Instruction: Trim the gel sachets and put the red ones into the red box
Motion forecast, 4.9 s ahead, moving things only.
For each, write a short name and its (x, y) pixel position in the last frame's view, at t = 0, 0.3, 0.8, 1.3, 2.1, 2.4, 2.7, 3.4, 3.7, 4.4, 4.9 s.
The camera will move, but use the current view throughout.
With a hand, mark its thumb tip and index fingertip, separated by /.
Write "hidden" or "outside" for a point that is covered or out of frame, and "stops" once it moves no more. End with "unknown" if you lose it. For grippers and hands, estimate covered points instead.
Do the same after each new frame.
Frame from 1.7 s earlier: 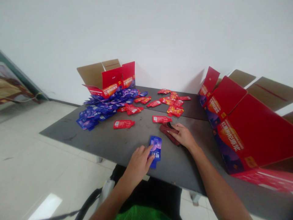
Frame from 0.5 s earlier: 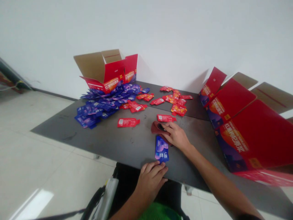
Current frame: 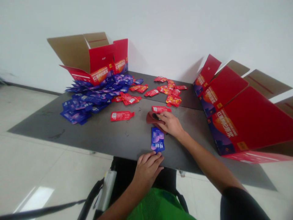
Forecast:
brown cloth: (153, 119) (146, 142) (144, 145) (146, 136) (172, 113) (170, 115) (170, 116) (166, 119) (148, 135) (154, 126) (153, 130)
blue gel sachet: (157, 140) (157, 132) (157, 132) (156, 148) (159, 140) (159, 138) (157, 133) (160, 139) (156, 146) (157, 141) (157, 144)
left hand: (163, 166)/(164, 158) (162, 166)/(163, 157) (162, 166)/(164, 157) (162, 166)/(164, 157) (166, 153)/(156, 134) (161, 149)/(156, 132) (156, 144)/(156, 129) (158, 170)/(160, 159) (155, 166)/(159, 158) stops
right hand: (156, 124)/(154, 118) (152, 143)/(149, 137) (152, 145)/(147, 138) (153, 139)/(148, 132) (174, 114)/(173, 111) (172, 115)/(171, 112) (172, 116)/(171, 112) (167, 120)/(165, 115) (154, 137)/(150, 131) (158, 129)/(155, 123) (158, 133)/(155, 127)

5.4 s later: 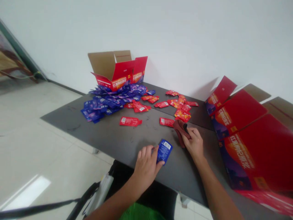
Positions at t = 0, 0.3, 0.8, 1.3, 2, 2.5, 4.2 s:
brown cloth: (181, 131) (183, 132) (178, 133) (175, 133) (171, 131) (172, 132) (168, 132)
blue gel sachet: (164, 152) (167, 149) (161, 113) (148, 83) (140, 86) (143, 86) hidden
left hand: (163, 161)/(159, 147) (165, 158)/(161, 148) (157, 115)/(156, 117) (146, 84)/(147, 85) (140, 88)/(138, 86) (143, 87)/(140, 85) (157, 94)/(156, 91)
right hand: (183, 133)/(182, 129) (185, 133)/(184, 128) (181, 134)/(180, 130) (179, 134)/(177, 130) (176, 136)/(173, 130) (177, 135)/(174, 129) (172, 137)/(170, 130)

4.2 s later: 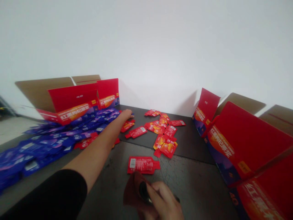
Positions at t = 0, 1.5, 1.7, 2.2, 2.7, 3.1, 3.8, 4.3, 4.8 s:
brown cloth: (136, 193) hidden (163, 198) (166, 203) (160, 205) outside outside outside outside
blue gel sachet: (132, 116) hidden hidden outside outside outside outside outside outside

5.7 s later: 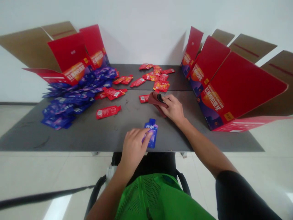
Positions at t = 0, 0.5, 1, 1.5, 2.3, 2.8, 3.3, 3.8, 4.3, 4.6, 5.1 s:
brown cloth: (157, 102) (161, 103) (160, 105) (142, 129) (144, 125) (143, 129) (161, 100) (165, 101) (164, 104) (162, 107) (158, 105)
blue gel sachet: (151, 133) (150, 136) (155, 128) (151, 139) (153, 135) (151, 137) (154, 127) (154, 120) (124, 83) (113, 59) (105, 59)
left hand: (151, 136)/(150, 131) (156, 127)/(152, 121) (153, 140)/(156, 137) (156, 153)/(158, 147) (156, 152)/(158, 146) (155, 152)/(158, 147) (161, 139)/(153, 127) (154, 130)/(155, 131) (122, 90)/(121, 92) (111, 66)/(109, 65) (108, 69)/(105, 65)
right hand: (159, 105)/(158, 99) (163, 104)/(162, 99) (162, 106)/(161, 101) (151, 130)/(146, 123) (149, 127)/(145, 121) (148, 131)/(144, 125) (164, 102)/(163, 97) (167, 101)/(166, 98) (165, 103)/(163, 100) (163, 104)/(161, 102) (160, 107)/(156, 104)

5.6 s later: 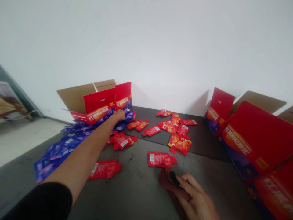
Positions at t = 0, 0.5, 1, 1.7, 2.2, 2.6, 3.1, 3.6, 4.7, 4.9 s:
brown cloth: (171, 185) (175, 192) (187, 199) (199, 188) (190, 191) outside (152, 209) (147, 211) outside (147, 207)
red gel sachet: (161, 159) (161, 159) (165, 160) outside outside outside outside outside outside outside
right hand: (175, 190)/(169, 180) (177, 190)/(171, 179) (185, 197)/(180, 185) (199, 187)/(202, 186) (191, 191)/(191, 185) outside/(166, 215) outside/(152, 207) outside/(150, 210) outside outside/(150, 203)

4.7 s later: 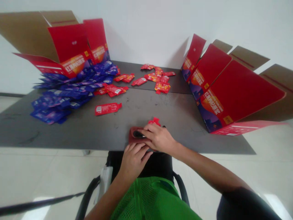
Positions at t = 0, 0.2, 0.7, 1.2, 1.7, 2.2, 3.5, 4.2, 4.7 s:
brown cloth: (136, 135) (147, 116) (147, 116) (146, 118) (142, 126) (170, 103) (147, 123) stops
red gel sachet: (154, 123) (151, 133) (151, 132) (150, 134) (149, 138) (153, 132) stops
left hand: (150, 151)/(151, 145) (150, 151)/(152, 143) (151, 152)/(152, 143) (151, 151)/(152, 143) (150, 152)/(152, 145) (158, 126)/(151, 120) (155, 153)/(157, 145) stops
right hand: (145, 133)/(141, 126) (150, 120)/(148, 115) (150, 119)/(149, 114) (149, 122)/(148, 116) (147, 129)/(145, 122) (174, 103)/(173, 98) (154, 125)/(150, 118) (153, 124)/(150, 118) (151, 126)/(148, 120)

